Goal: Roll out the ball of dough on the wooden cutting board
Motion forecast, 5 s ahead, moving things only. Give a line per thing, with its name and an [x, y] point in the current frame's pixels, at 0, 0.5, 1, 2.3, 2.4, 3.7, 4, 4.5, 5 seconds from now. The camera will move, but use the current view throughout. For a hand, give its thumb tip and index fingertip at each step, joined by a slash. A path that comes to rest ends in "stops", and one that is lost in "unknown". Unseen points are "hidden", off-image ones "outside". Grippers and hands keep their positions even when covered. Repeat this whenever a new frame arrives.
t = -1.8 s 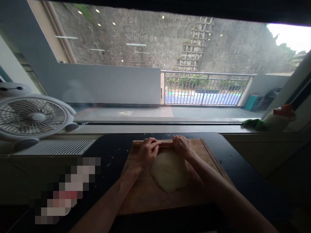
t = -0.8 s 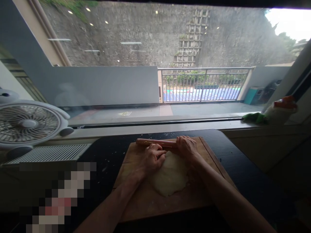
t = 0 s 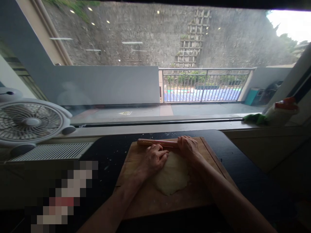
wooden rolling pin with red label: [165, 143] [163, 149] [163, 149] [163, 146] [164, 147] [163, 150] [164, 149] [164, 154] [166, 148]
left hand: [168, 155]/[171, 154] [158, 150]/[159, 145] [162, 157]/[160, 146] [156, 147]/[157, 145] [157, 148]/[157, 146] [156, 145]/[153, 148] stops
right hand: [180, 139]/[181, 143] [178, 141]/[179, 145] [172, 159]/[172, 146] [175, 136]/[177, 143] stops

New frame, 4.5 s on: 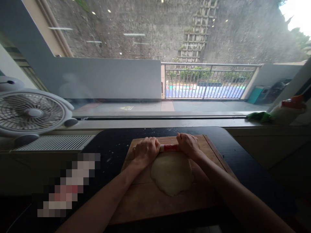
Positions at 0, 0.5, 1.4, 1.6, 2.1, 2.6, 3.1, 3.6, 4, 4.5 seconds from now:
wooden rolling pin with red label: [166, 148] [168, 142] [171, 120] [165, 123] [171, 123] [167, 122] [164, 125] [173, 124] [180, 125] [183, 127]
left hand: [157, 138]/[156, 142] [157, 139]/[156, 143] [141, 130]/[142, 131] [141, 130]/[143, 131] [143, 130]/[144, 132] [146, 131]/[147, 132] stops
right hand: [177, 131]/[179, 139] [179, 131]/[180, 138] [166, 123]/[168, 124] [160, 126]/[163, 125] [165, 126]/[167, 124] [163, 127]/[165, 125] [159, 128]/[162, 126] [167, 128]/[169, 125] [173, 127]/[176, 126] [176, 127]/[179, 126]

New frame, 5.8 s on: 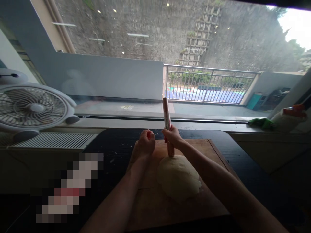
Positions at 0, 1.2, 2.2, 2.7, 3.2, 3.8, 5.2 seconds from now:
wooden rolling pin with red label: [168, 127] [172, 147] [171, 152] [176, 151] [177, 152] [175, 150] [167, 155]
left hand: [152, 133]/[152, 134] [157, 140]/[154, 144] [160, 146]/[161, 143] [167, 141]/[168, 141] [170, 140]/[168, 135] [169, 139]/[166, 136] [158, 161]/[156, 151]
right hand: [164, 131]/[166, 129] [189, 139]/[190, 144] [185, 149]/[187, 155] [189, 151]/[190, 158] [188, 154]/[187, 152] [188, 150]/[186, 150] [174, 146]/[174, 145]

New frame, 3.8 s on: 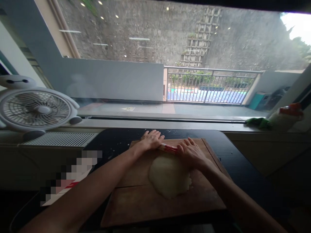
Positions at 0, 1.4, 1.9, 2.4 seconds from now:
wooden rolling pin with red label: [169, 149] [161, 153] [162, 154] [164, 154]
left hand: [164, 138]/[162, 136] [151, 158]/[151, 149] [150, 165]/[151, 154] [152, 160]/[153, 153]
right hand: [180, 149]/[179, 148] [167, 145]/[169, 144] [167, 148]/[168, 143] [167, 149]/[168, 147]

